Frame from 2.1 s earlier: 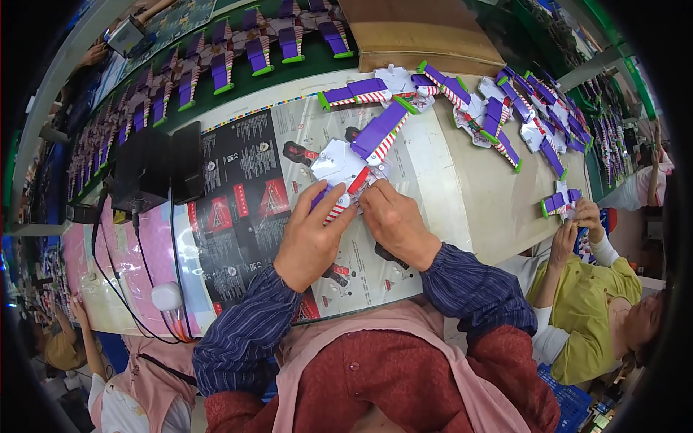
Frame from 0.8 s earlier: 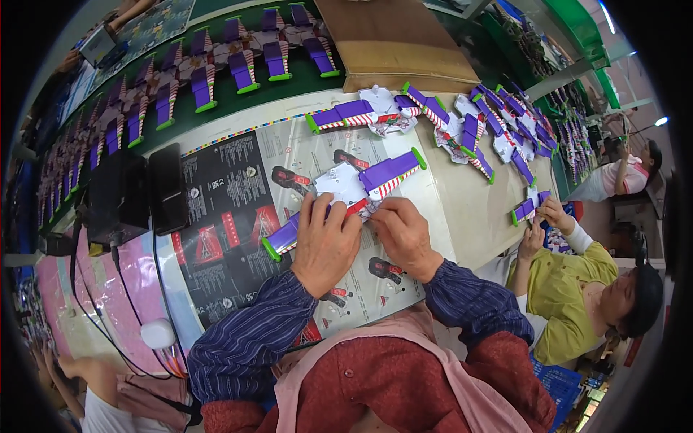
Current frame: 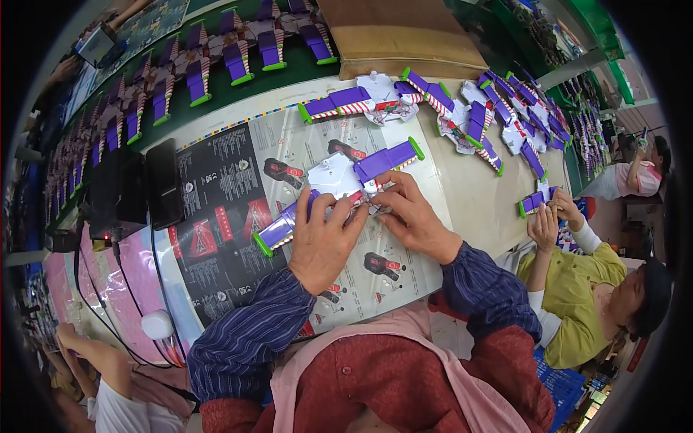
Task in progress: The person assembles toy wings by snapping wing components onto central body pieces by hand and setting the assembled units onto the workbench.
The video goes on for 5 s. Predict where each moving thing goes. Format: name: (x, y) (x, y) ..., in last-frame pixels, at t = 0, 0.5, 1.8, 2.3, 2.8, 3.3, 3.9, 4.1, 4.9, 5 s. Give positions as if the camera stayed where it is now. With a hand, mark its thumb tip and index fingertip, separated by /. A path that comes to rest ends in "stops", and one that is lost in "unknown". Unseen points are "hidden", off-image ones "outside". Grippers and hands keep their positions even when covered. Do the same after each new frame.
purple and white toy wing assembly: (338, 179) (341, 180) (339, 180) (338, 179) (341, 175) (397, 130) (411, 122) stops
purple and white toy wing assembly: (542, 197) (542, 197) (542, 197) (542, 197) (542, 197) (440, 43) (324, 200) (314, 214) (327, 183) (328, 184)
left hand: (351, 227)/(363, 206) (343, 225)/(366, 203) (348, 226)/(365, 204) (353, 227)/(365, 204) (345, 226)/(361, 206) (386, 167)/(405, 157) (354, 256)/(343, 222) (313, 278)/(323, 249) (318, 241)/(317, 236) (321, 245)/(320, 239)
right hand: (380, 216)/(376, 202) (373, 203)/(372, 196) (379, 202)/(377, 197) (380, 197)/(376, 152) (374, 199)/(368, 147) (456, 72)/(474, 56) (366, 272)/(367, 230) (375, 277)/(368, 247) (361, 237)/(351, 222) (363, 243)/(350, 229)

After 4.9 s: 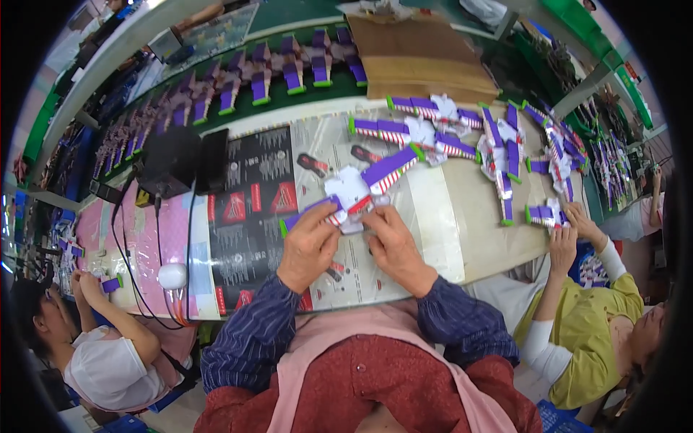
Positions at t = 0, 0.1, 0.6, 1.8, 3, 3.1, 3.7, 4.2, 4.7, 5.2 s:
left hand: (334, 233)/(333, 228) (336, 238)/(335, 231) (357, 227)/(356, 226) (354, 237)/(357, 227) (348, 255)/(359, 234) (348, 255)/(358, 234) (349, 254)/(360, 233) (344, 244)/(353, 233) (363, 244)/(371, 230) (367, 243)/(379, 225)
right hand: (372, 237)/(363, 220) (373, 244)/(362, 227) (379, 255)/(361, 236) (366, 233)/(364, 225) (372, 238)/(369, 229) (372, 237)/(370, 229) (385, 253)/(372, 231) (384, 245)/(376, 229) (389, 229)/(390, 223) (393, 226)/(396, 220)

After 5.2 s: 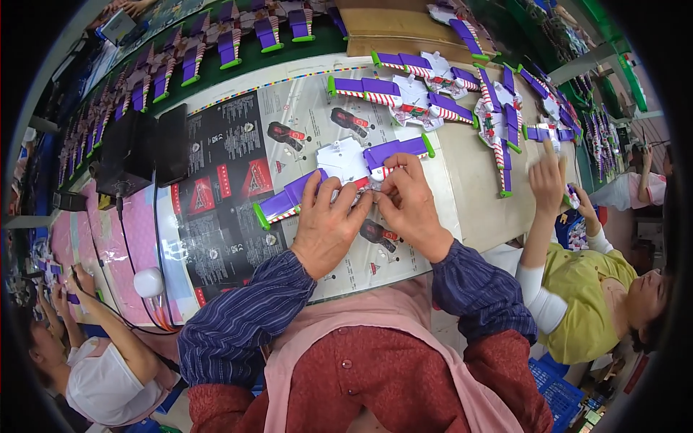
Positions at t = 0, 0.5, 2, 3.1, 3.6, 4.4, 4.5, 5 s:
purple and white toy wing assembly: (345, 163) (343, 168) (342, 168) (342, 165) (327, 103) (372, 78) stops
purple and white toy wing assembly: (442, 15) (442, 15) (442, 15) (442, 15) (442, 15) (334, 156) (332, 163) (345, 168)
left hand: (354, 214)/(366, 193) (359, 215)/(371, 191) (359, 217)/(370, 190) (356, 216)/(369, 193) (308, 153)/(331, 140) (347, 221)/(342, 182) (346, 227)/(341, 188) (325, 207)/(323, 196)
right hand: (382, 193)/(385, 186) (390, 183)/(391, 174) (389, 194)/(382, 184) (385, 188)/(371, 140) (454, 90)/(472, 72) (366, 241)/(365, 221) (363, 250)/(362, 229) (381, 198)/(376, 182)

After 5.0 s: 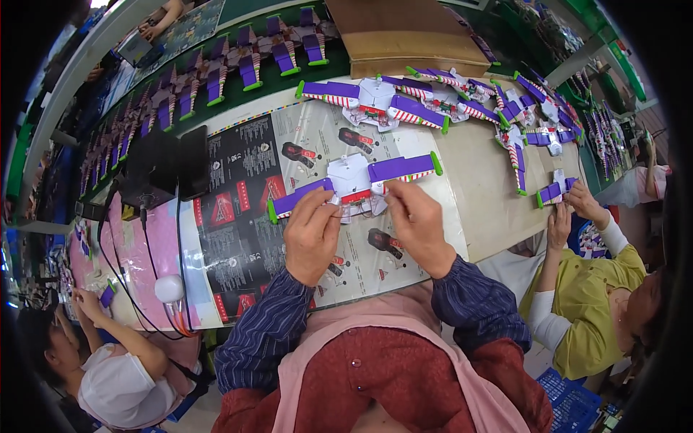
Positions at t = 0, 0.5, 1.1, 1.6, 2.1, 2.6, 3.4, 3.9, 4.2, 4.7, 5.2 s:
purple and white toy wing assembly: (352, 180) (338, 176) (346, 175) (345, 175) (343, 176) (333, 182) (333, 182) (333, 181) (337, 176) (346, 174) (349, 173)
left hand: (337, 217)/(335, 207) (335, 224)/(333, 218) (350, 214)/(355, 205) (350, 217)/(354, 206) (338, 223)/(348, 209) (342, 237)/(352, 213) (345, 236)/(352, 212) (350, 235)/(354, 210) (342, 228)/(348, 213) (357, 219)/(356, 209) (356, 222)/(368, 206)
right hand: (388, 208)/(383, 193) (376, 220)/(361, 206) (361, 229)/(358, 214) (362, 214)/(362, 209) (365, 216)/(360, 208) (369, 214)/(364, 206) (375, 225)/(364, 209) (371, 208)/(368, 201) (380, 207)/(374, 190) (379, 210)/(378, 200) (387, 203)/(388, 197)

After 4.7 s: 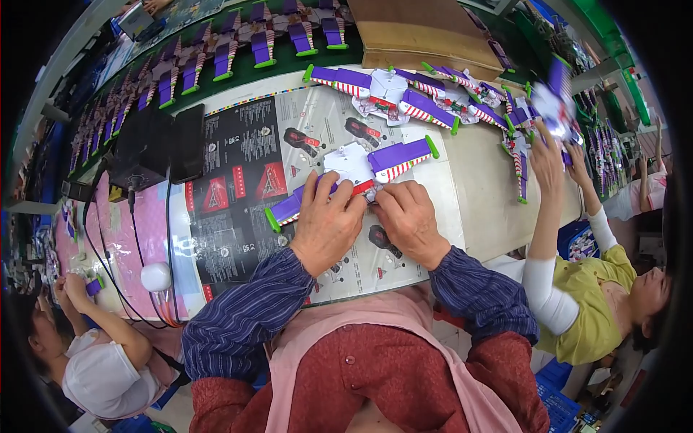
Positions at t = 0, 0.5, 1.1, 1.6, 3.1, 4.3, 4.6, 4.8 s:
purple and white toy wing assembly: (351, 168) (352, 168) (355, 170) (363, 170) (360, 166) (359, 168) (366, 174) (348, 167)
left hand: (356, 215)/(356, 205) (355, 218)/(368, 202) (358, 220)/(376, 198) (378, 217)/(384, 198) (373, 209)/(383, 190) (373, 211)/(382, 190) (376, 217)/(384, 198) (366, 216)/(375, 198)
right hand: (379, 207)/(379, 197) (387, 200)/(389, 194) (389, 194)/(393, 189) (407, 186)/(408, 185) (398, 191)/(397, 187) (401, 193)/(395, 187) (404, 200)/(398, 191) (395, 197)/(391, 184)

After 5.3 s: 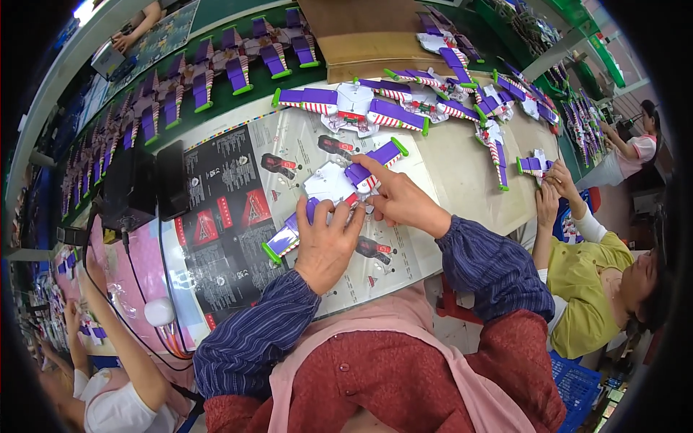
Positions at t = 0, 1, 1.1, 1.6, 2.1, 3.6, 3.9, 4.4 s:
purple and white toy wing assembly: (331, 186) (337, 177) (339, 177) (357, 178) (439, 122) (448, 157) stops
purple and white toy wing assembly: (434, 42) (434, 42) (434, 42) (434, 42) (434, 42) (215, 166) stops
purple and white toy wing assembly: (538, 165) (538, 165) (538, 165) (538, 165) (440, 39) (321, 218) (318, 209) (323, 177)
left hand: (347, 233)/(360, 207) (341, 223)/(354, 202) (341, 223)/(354, 202) (318, 224)/(335, 191) (387, 155)/(405, 134) (229, 233)/(214, 210) (324, 261)/(329, 242) (313, 215)/(310, 211)
right hand: (375, 201)/(357, 160) (367, 200)/(356, 154) (367, 201)/(357, 154) (390, 187)/(386, 158) (458, 77)/(477, 68) (356, 272)/(343, 239) (370, 231)/(351, 207) (355, 212)/(343, 198)

